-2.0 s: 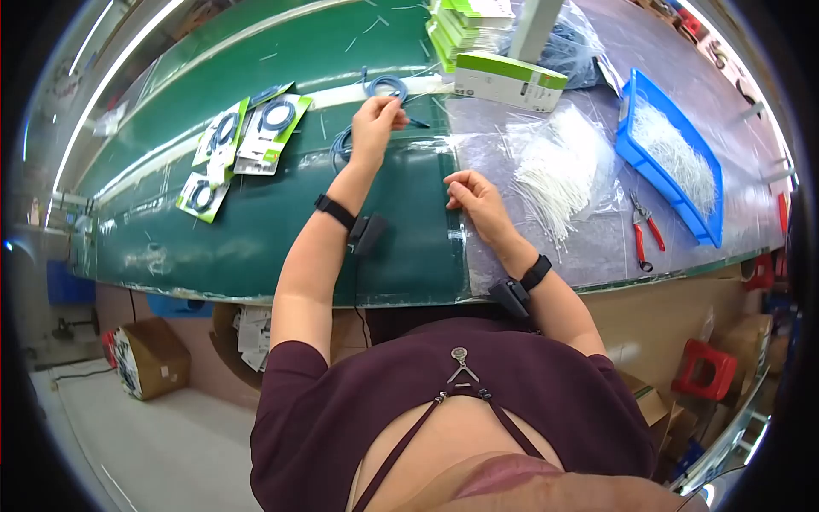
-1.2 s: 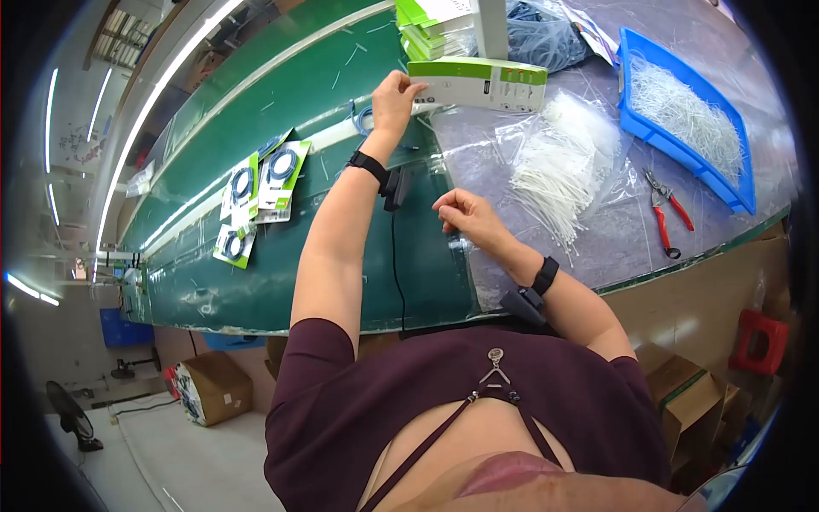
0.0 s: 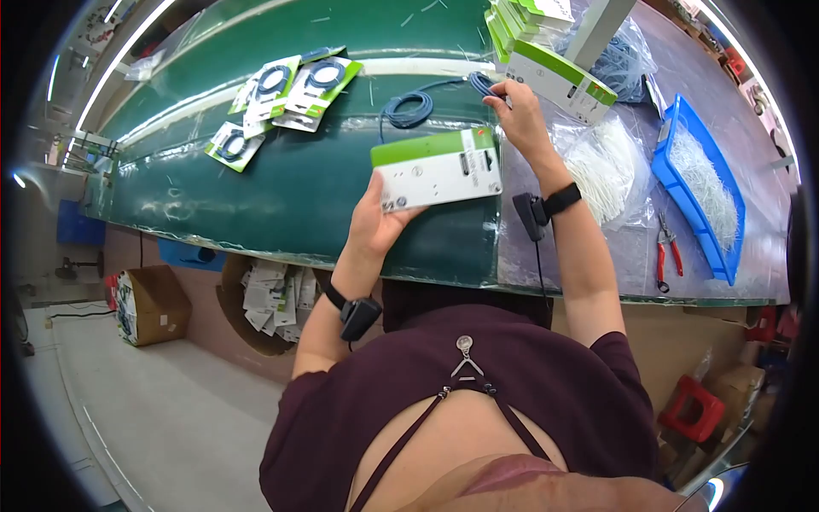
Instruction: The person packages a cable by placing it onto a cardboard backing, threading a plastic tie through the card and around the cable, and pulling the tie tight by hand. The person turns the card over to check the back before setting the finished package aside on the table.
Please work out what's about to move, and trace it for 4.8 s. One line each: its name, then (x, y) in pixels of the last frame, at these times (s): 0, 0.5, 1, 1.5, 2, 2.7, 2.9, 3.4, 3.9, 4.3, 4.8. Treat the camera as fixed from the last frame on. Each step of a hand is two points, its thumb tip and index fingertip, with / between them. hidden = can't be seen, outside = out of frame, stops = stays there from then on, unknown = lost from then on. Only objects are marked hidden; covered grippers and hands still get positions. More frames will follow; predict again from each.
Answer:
green and white backing card: (436, 169) (481, 173) (475, 182) (474, 171) (464, 159) (470, 167) (464, 168) (474, 170) (481, 172) (490, 166) (508, 167)
coiled blue cable: (484, 86) (458, 165) (453, 167) (455, 159) (450, 160) (453, 163) (448, 163) (467, 164) (474, 166) (473, 159) (477, 159)
left hand: (376, 170)/(403, 161) (455, 162)/(460, 159) (452, 169)/(458, 167) (446, 169)/(454, 167) (439, 168)/(441, 158) (446, 172)/(447, 160) (443, 169)/(444, 157) (455, 182)/(455, 165) (473, 183)/(469, 165) (472, 175)/(465, 155) (475, 174)/(468, 152)
right hand: (487, 106)/(493, 98) (465, 192)/(445, 134) (469, 199)/(430, 132) (466, 190)/(437, 131) (461, 182)/(445, 142) (464, 190)/(456, 146) (484, 195)/(476, 157) (483, 192)/(481, 182) (490, 193)/(488, 186) (500, 192)/(503, 173) (573, 216)/(578, 214)

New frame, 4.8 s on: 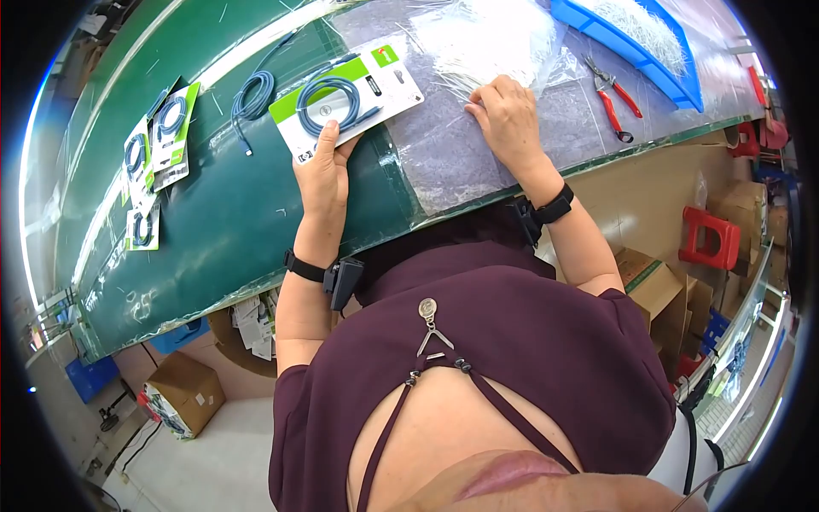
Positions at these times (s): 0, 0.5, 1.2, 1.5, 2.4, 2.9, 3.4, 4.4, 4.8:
green and white backing card: (347, 100) (368, 68) (385, 60) (388, 62) (373, 77) (382, 84) (405, 113) (455, 105) (450, 109)
coiled blue cable: (329, 106) (340, 81) (350, 78) (355, 78) (360, 81) (387, 89) (446, 106) (552, 41) (547, 105)
white plastic zip tie: hidden (478, 104) hidden hidden (389, 100) (383, 94) (374, 87) hidden hidden
left hand: (333, 123)/(318, 105) (338, 106)/(340, 92) (340, 99)/(351, 88) (346, 100)/(356, 87) (359, 108)/(348, 89) (376, 120)/(353, 98) (390, 129)/(371, 112) (417, 146)/(402, 123) (407, 153)/(394, 127)
right hand: (476, 104)/(479, 100) (458, 103)/(459, 97) (402, 102)/(400, 95) (394, 101)/(392, 82) (407, 123)/(395, 97) (400, 124)/(394, 110) (409, 129)/(410, 117) (398, 158)/(367, 125) (423, 202)/(389, 180)

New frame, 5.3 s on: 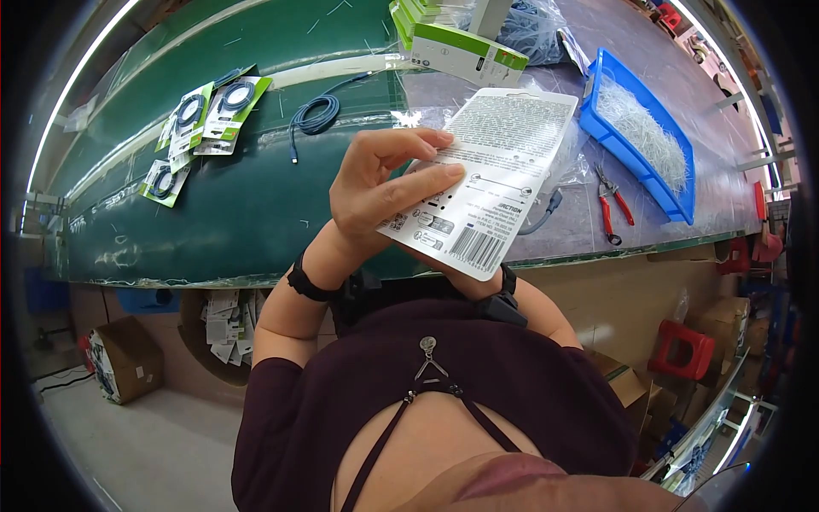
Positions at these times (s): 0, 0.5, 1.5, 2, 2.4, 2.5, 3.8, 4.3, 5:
green and white backing card: (486, 179) (493, 191) (446, 120) (446, 129) (442, 129) (443, 129) (446, 164) (493, 182) (465, 154)
coiled blue cable: (546, 211) (540, 242) (441, 127) (445, 136) (442, 136) (442, 136) (475, 147) (555, 128) (445, 157)
white plastic zip tie: hidden hidden (459, 157) (448, 149) (451, 150) (452, 151) hidden hidden (444, 191)
left hand: (458, 199)/(464, 169) (459, 207)/(466, 180) (426, 136)/(420, 123) (428, 146)/(421, 133) (427, 149)/(415, 133) (427, 149)/(415, 133) (445, 171)/(443, 151) (453, 203)/(469, 194) (422, 174)/(422, 153)
right hand: (458, 199)/(400, 182) (446, 252)/(417, 197) (468, 150)/(470, 151) (460, 158)/(462, 154) (464, 160)/(467, 156) (465, 161)/(467, 157) (456, 165)/(463, 151) (471, 185)/(465, 170) (461, 171)/(465, 142)

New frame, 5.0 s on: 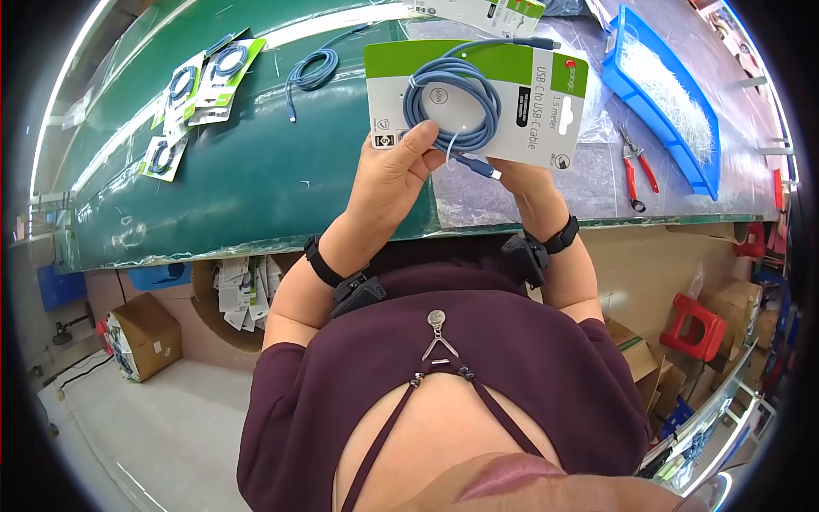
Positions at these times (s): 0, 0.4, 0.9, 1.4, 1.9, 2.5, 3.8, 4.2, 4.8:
green and white backing card: (476, 102) (460, 86) (458, 102) (440, 95) (430, 91) (422, 88) (415, 118) (419, 121) (424, 126)
coiled blue cable: (452, 105) (443, 91) (442, 104) (444, 96) (448, 98) (448, 95) (442, 117) (442, 115) (450, 116)
white plastic zip tie: (452, 143) (457, 125) (453, 137) (472, 113) (464, 76) hidden (422, 92) (430, 94) (435, 96)
left hand: (425, 124)/(425, 101) (415, 111)/(424, 89) (401, 111)/(427, 99) (368, 105)/(410, 92) (409, 97)/(428, 83) (441, 129)/(444, 107) (410, 128)/(417, 108) (407, 126)/(414, 110) (412, 138)/(420, 119)
right hand: (471, 121)/(475, 89) (479, 116)/(486, 86) (465, 112)/(463, 91) (478, 112)/(463, 109) (465, 100)/(488, 70) (448, 121)/(452, 93) (452, 145)/(458, 97) (439, 146)/(434, 112) (455, 146)/(438, 129)

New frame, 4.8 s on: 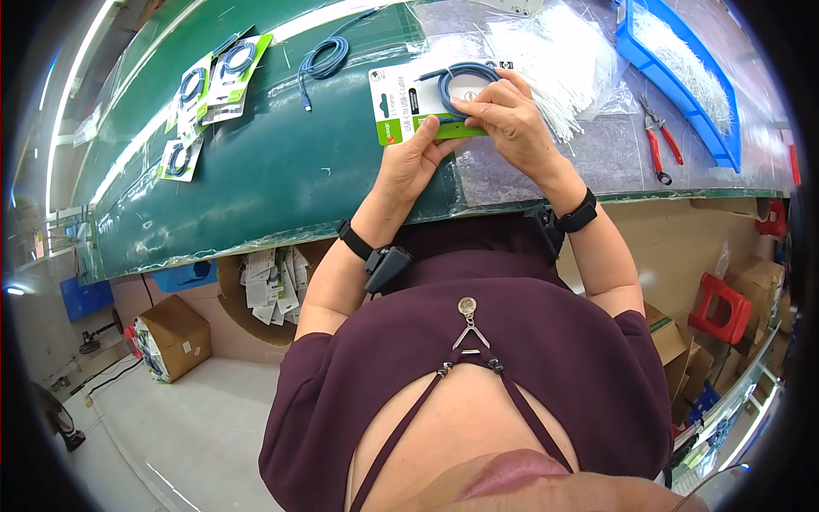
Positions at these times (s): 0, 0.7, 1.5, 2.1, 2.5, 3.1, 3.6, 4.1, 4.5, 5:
green and white backing card: (443, 102) (438, 109) (448, 119) (444, 115) (445, 116) (444, 111) (451, 111) (448, 110) stops
coiled blue cable: (468, 91) (461, 102) (470, 109) (466, 117) (454, 122) (465, 107) (469, 105) stops
white plastic zip tie: (450, 72) (445, 81) (460, 93) hidden hidden (454, 86) (454, 82) stops
left hand: (431, 115)/(438, 97) (432, 123)/(432, 103) (441, 133)/(441, 115) (434, 128)/(432, 107) (433, 130)/(433, 110) (423, 123)/(429, 103) (427, 120)/(432, 100) (412, 116)/(424, 98) stops
right hand: (476, 121)/(457, 105) (467, 133)/(456, 107) (463, 147)/(442, 121) (470, 144)/(440, 84) (456, 151)/(429, 104) (473, 145)/(455, 120) (492, 131)/(496, 77) (489, 128)/(492, 78) (478, 137)/(473, 101) (468, 132)/(454, 115)

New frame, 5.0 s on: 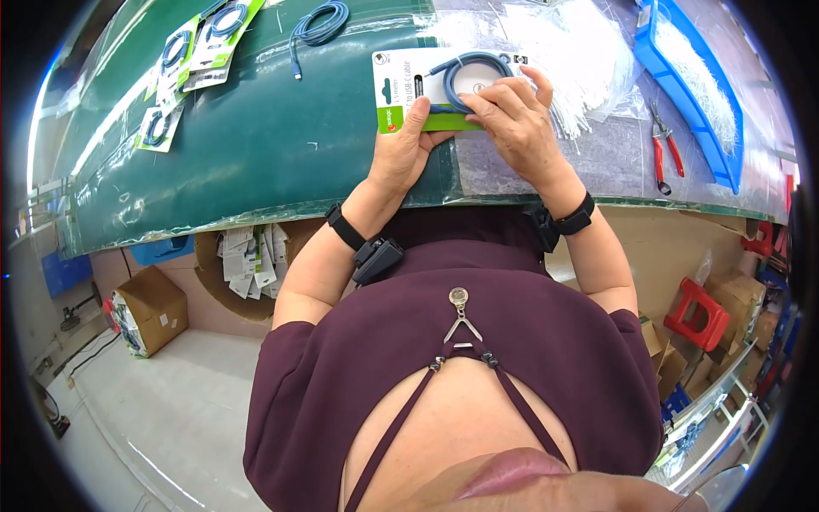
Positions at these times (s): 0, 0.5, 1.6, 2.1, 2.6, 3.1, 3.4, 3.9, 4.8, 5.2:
green and white backing card: (449, 91) (453, 90) (435, 75) (423, 66) (397, 43) (398, 40) (392, 33) (465, 2) (438, 58) (438, 42)
coiled blue cable: (477, 83) (480, 88) (458, 60) (446, 60) (401, 59) (397, 53) (395, 54) (455, 14) (442, 50) (448, 24)
white plastic zip tie: (459, 61) (464, 62) (417, 42) (382, 44) (400, 23) (406, 16) (402, 13) (481, 15) (465, 33) (472, 14)
left hand: (421, 97)/(431, 82) (425, 99)/(429, 78) (431, 107)/(418, 65) (424, 96)/(437, 86) (412, 68)/(421, 63) (409, 67)/(419, 69) (416, 72)/(422, 75) (414, 37)/(401, 19) (429, 42)/(435, 38) (396, 31)/(400, 12)
right hand: (474, 118)/(463, 98) (505, 71)/(505, 49) (474, 63)/(464, 60) (480, 60)/(466, 53) (446, 74)/(447, 61) (444, 80)/(438, 59) (434, 72)/(422, 48) (479, 37)/(479, 14) (470, 42)/(482, 35) (475, 24)/(481, 19)

